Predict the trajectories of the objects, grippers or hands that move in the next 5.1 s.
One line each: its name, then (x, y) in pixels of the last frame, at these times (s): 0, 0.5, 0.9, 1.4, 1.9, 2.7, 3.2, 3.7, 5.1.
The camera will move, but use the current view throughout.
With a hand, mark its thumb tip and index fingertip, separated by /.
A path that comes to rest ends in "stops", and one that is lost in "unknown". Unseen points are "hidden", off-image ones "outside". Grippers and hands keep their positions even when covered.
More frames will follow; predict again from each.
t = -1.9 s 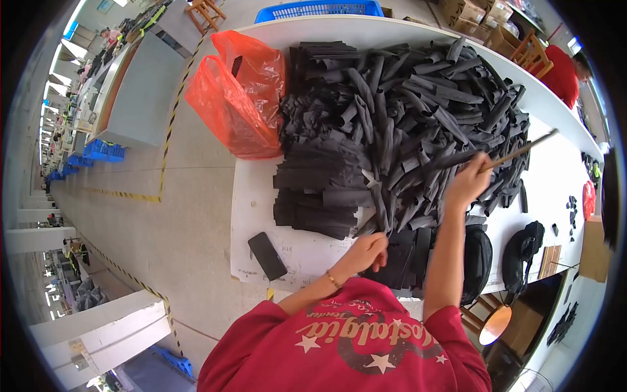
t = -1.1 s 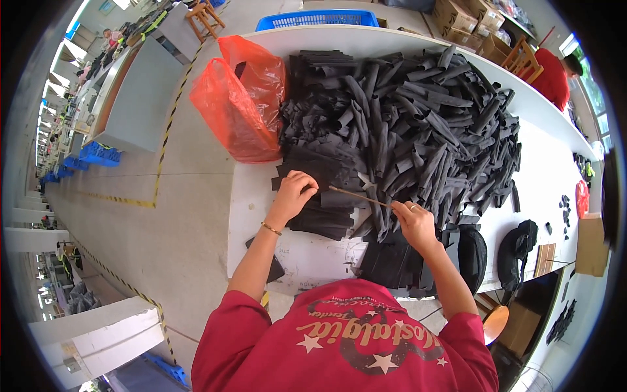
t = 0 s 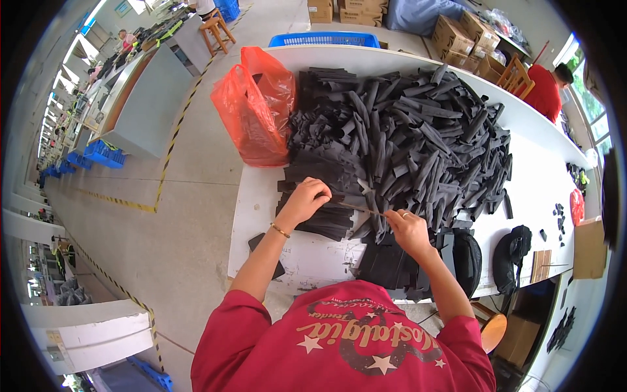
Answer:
flat wooden stick: (357, 208) (328, 208) (337, 227) (378, 270) (359, 177) (454, 127) (396, 205) (373, 217) (350, 254)
dark gray fabric sleeve: (340, 202) (328, 211) (322, 205) (302, 193) (361, 213) (438, 161) hidden hidden hidden
dark gray fabric sleeve: hidden hidden hidden hidden hidden hidden (346, 196) (339, 205) (328, 225)
left hand: (328, 199)/(327, 196) (326, 196)/(333, 195) (320, 186)/(325, 190) (292, 172)/(301, 175) (349, 193)/(349, 183) (364, 203)/(363, 202) (351, 194)/(351, 192) (356, 200)/(357, 197) (318, 195)/(326, 198)
right hand: (391, 220)/(389, 215) (348, 232)/(346, 226) (351, 250)/(352, 252) (393, 291)/(397, 291) (366, 213)/(367, 216) (456, 153)/(461, 153) (417, 231)/(421, 217) (407, 234)/(404, 228) (369, 279)/(369, 279)

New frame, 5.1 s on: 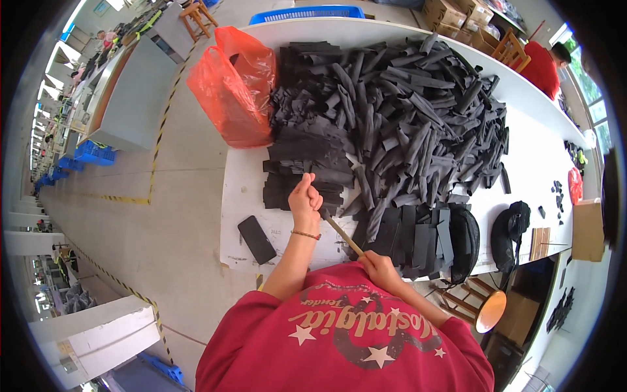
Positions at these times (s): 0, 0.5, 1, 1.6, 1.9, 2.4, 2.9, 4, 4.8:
flat wooden stick: (342, 233) (344, 208) (363, 169) (434, 123) (416, 121) (401, 138) (461, 135) (384, 167) (430, 147)
dark gray fabric sleeve: (317, 204) (315, 185) (334, 198) (386, 193) (386, 198) (378, 216) (378, 216) hidden hidden
left hand: (305, 173)/(314, 177) (297, 171)/(305, 172) (309, 165)/(316, 168) (372, 206)/(371, 219) (357, 216)/(355, 226) (366, 168)/(370, 184) (357, 210)/(350, 209) (358, 177)/(359, 179) (309, 158)/(306, 152)
right hand: (363, 259)/(363, 259) (377, 240)/(377, 233) (357, 203)/(360, 196) (402, 150)/(398, 156) (406, 153)/(400, 160) (383, 172)/(379, 177) (444, 152)/(449, 152) (378, 200)/(375, 200) (440, 176)/(440, 171)

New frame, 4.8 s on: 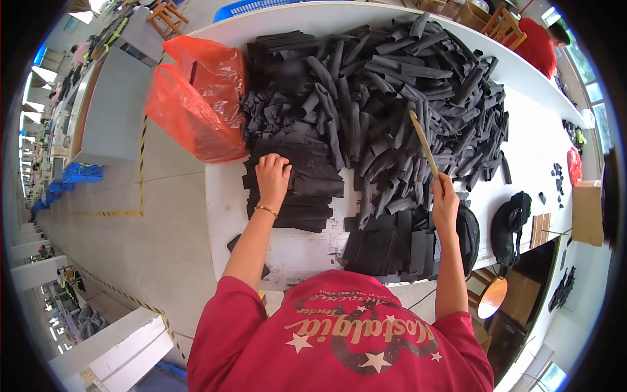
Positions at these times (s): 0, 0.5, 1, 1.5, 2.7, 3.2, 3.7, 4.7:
flat wooden stick: (425, 147) (357, 185) (341, 198) (301, 198) (342, 182) (400, 138) (473, 77) (472, 100)
dark gray fabric sleeve: (317, 186) (317, 186) (316, 190) (304, 199) (350, 209) (385, 190) (435, 141) hidden
left hand: (290, 168)/(287, 163) (287, 174)/(283, 172) (303, 193)/(299, 189) (296, 192)/(305, 187) (344, 204)/(341, 189) (379, 210)/(379, 224) (373, 187)/(372, 180) (392, 194)/(393, 203)
right hand: (437, 180)/(438, 174) (399, 199)/(395, 190) (385, 208)/(379, 200) (329, 226)/(331, 222) (354, 215)/(355, 215) (401, 163)/(403, 167) (458, 113)/(452, 121) (454, 126)/(461, 134)

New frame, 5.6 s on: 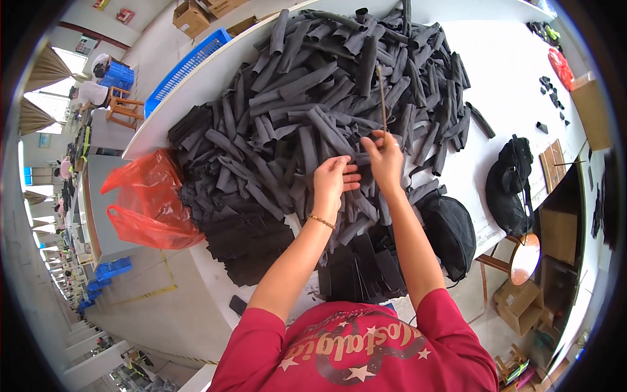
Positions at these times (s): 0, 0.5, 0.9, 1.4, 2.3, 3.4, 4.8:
flat wooden stick: (383, 102) (404, 119) (312, 206) (293, 237) (266, 267) (265, 269) (341, 109)
dark gray fabric sleeve: hidden hidden hidden (272, 242) (246, 274) (261, 269) (313, 178)
left hand: (344, 156)/(350, 160) (340, 138)/(356, 154) (238, 232)/(229, 231) (242, 235)/(239, 234) (242, 271)/(238, 271) (244, 272)/(249, 268) (294, 281)/(300, 287)
right hand: (369, 142)/(377, 138) (389, 156)/(390, 152) (347, 225)/(345, 216) (322, 251)/(323, 247) (294, 271)/(287, 264) (289, 294)/(293, 293) (318, 165)/(324, 170)

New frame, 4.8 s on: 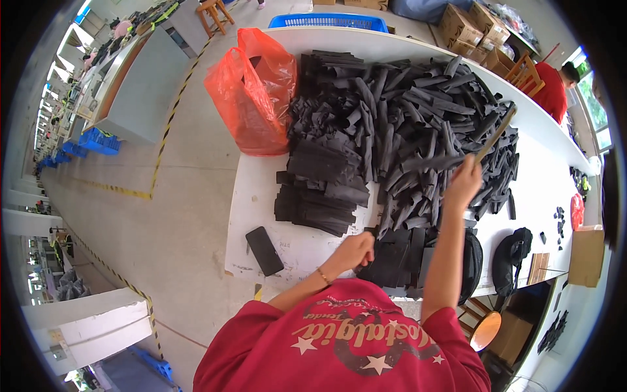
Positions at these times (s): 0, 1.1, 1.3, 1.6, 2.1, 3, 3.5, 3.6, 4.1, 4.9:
flat wooden stick: (494, 137) (370, 190) (375, 202) (368, 204) (330, 199) (367, 178) (444, 133) (480, 121) (403, 194) (354, 204)
dark gray fabric sleeve: hidden (345, 195) (345, 195) (338, 196) (330, 204) (351, 211) (405, 201) (423, 161) hidden hidden
left hand: (371, 233)/(367, 242) (331, 183)/(328, 180) (327, 184)/(324, 182) (337, 193)/(335, 191) (328, 194)/(334, 191) (336, 184)/(340, 184) (387, 221)/(387, 234) (382, 222)/(380, 231) (359, 195)/(359, 193) (350, 187)/(342, 177)
right hand: (460, 156)/(455, 161) (402, 211)/(402, 205) (410, 221)/(411, 215) (397, 221)/(396, 214) (350, 230)/(346, 221) (364, 216)/(368, 217) (432, 166)/(429, 173) (454, 147)/(450, 152) (429, 214)/(429, 210) (378, 231)/(372, 220)

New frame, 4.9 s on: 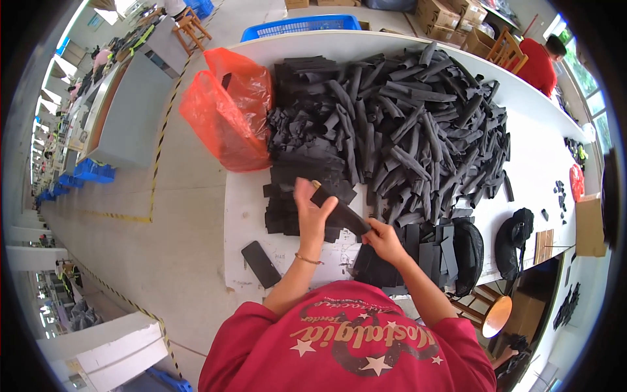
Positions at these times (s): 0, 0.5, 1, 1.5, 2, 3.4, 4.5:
flat wooden stick: (342, 209) (342, 234) (388, 238) (347, 190) (477, 169) (414, 134) (361, 197)
dark gray fabric sleeve: (342, 211) (329, 212) (306, 197) (351, 237) (412, 203) hidden hidden
left hand: (334, 194)/(325, 185) (320, 190)/(326, 195) (284, 179)/(296, 182) (369, 231)/(372, 225) (423, 235)/(417, 243) (314, 174)/(312, 166) (318, 180)/(318, 177)
right hand: (369, 233)/(362, 223) (357, 257)/(359, 260) (387, 275)/(394, 266) (368, 226)/(371, 226) (458, 205)/(457, 213) (424, 171)/(425, 167) (390, 219)/(390, 214)

